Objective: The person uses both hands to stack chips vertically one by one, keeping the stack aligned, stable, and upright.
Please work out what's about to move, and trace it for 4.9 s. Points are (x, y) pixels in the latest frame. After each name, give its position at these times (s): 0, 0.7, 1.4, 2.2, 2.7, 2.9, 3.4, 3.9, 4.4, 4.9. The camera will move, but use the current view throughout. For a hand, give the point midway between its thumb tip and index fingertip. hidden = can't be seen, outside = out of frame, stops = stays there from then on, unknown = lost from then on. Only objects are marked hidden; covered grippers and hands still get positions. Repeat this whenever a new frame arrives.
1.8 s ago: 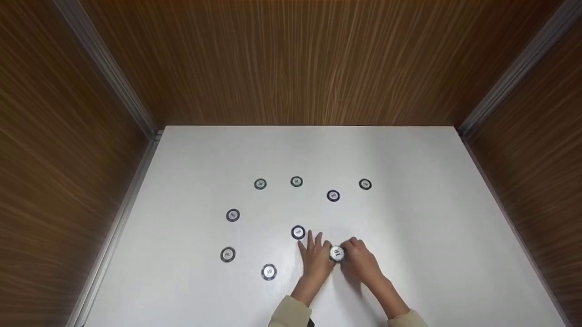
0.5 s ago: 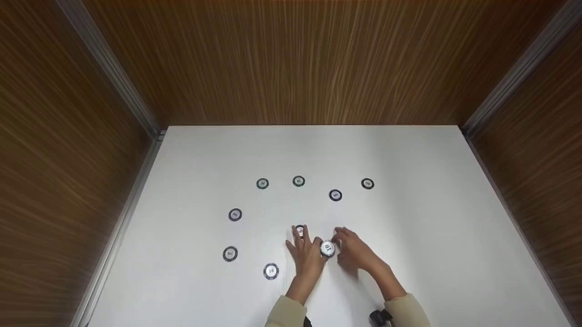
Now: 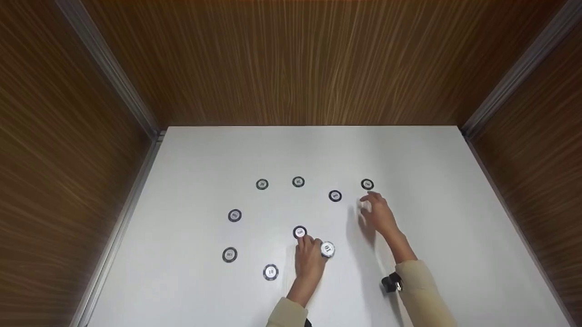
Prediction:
black poker chip: (367, 183) (367, 183) (365, 184) (366, 190) (365, 196) (366, 199) (363, 207) (354, 217) (346, 229) (333, 239)
right hand: (367, 203) (380, 186) (371, 183) (371, 189) (369, 194) (367, 196) (363, 206) (355, 216) (344, 228) (333, 240)

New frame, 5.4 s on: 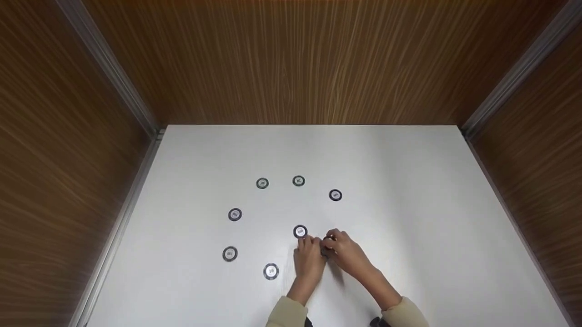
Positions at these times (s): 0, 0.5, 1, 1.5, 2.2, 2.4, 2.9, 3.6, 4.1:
right hand: (328, 246) (327, 247) (328, 248) (328, 247) (328, 248) (328, 247) (328, 247) (337, 227) (343, 201)

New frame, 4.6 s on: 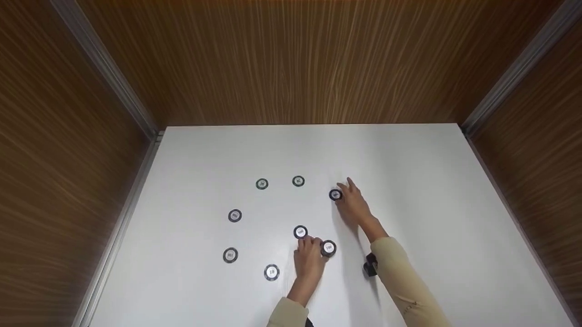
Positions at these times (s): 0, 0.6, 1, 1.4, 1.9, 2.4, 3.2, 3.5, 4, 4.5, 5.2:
dark purple poker chip: (336, 194) (333, 195) (335, 197) (336, 198) (341, 196) (343, 202) (342, 218) (342, 223) (339, 237) (335, 246) (330, 245)
right hand: (343, 190) (338, 193) (339, 195) (339, 196) (340, 198) (343, 204) (341, 221) (341, 228) (339, 243) (333, 254) (331, 250)

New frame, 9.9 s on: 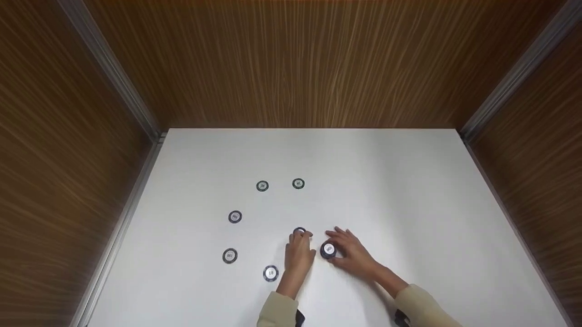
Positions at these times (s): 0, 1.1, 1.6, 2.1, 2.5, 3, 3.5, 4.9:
dark purple poker chip: (299, 233) hidden hidden (309, 236) (310, 236) (314, 239) (323, 240) (334, 244)
left hand: (317, 241) (313, 233) (312, 234) (316, 234) (318, 235) (321, 239) (330, 239) (341, 242)

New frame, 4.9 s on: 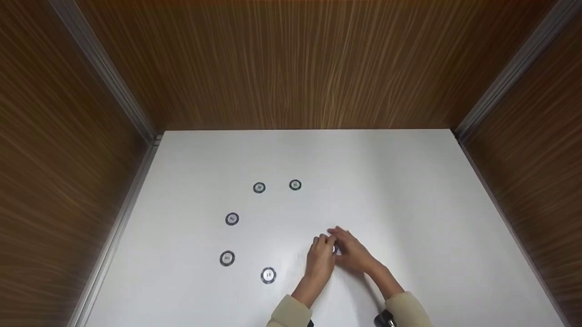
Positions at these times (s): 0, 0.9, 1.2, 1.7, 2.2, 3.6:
left hand: (339, 242) (336, 241) (339, 242) (339, 242) (337, 243) (324, 247)

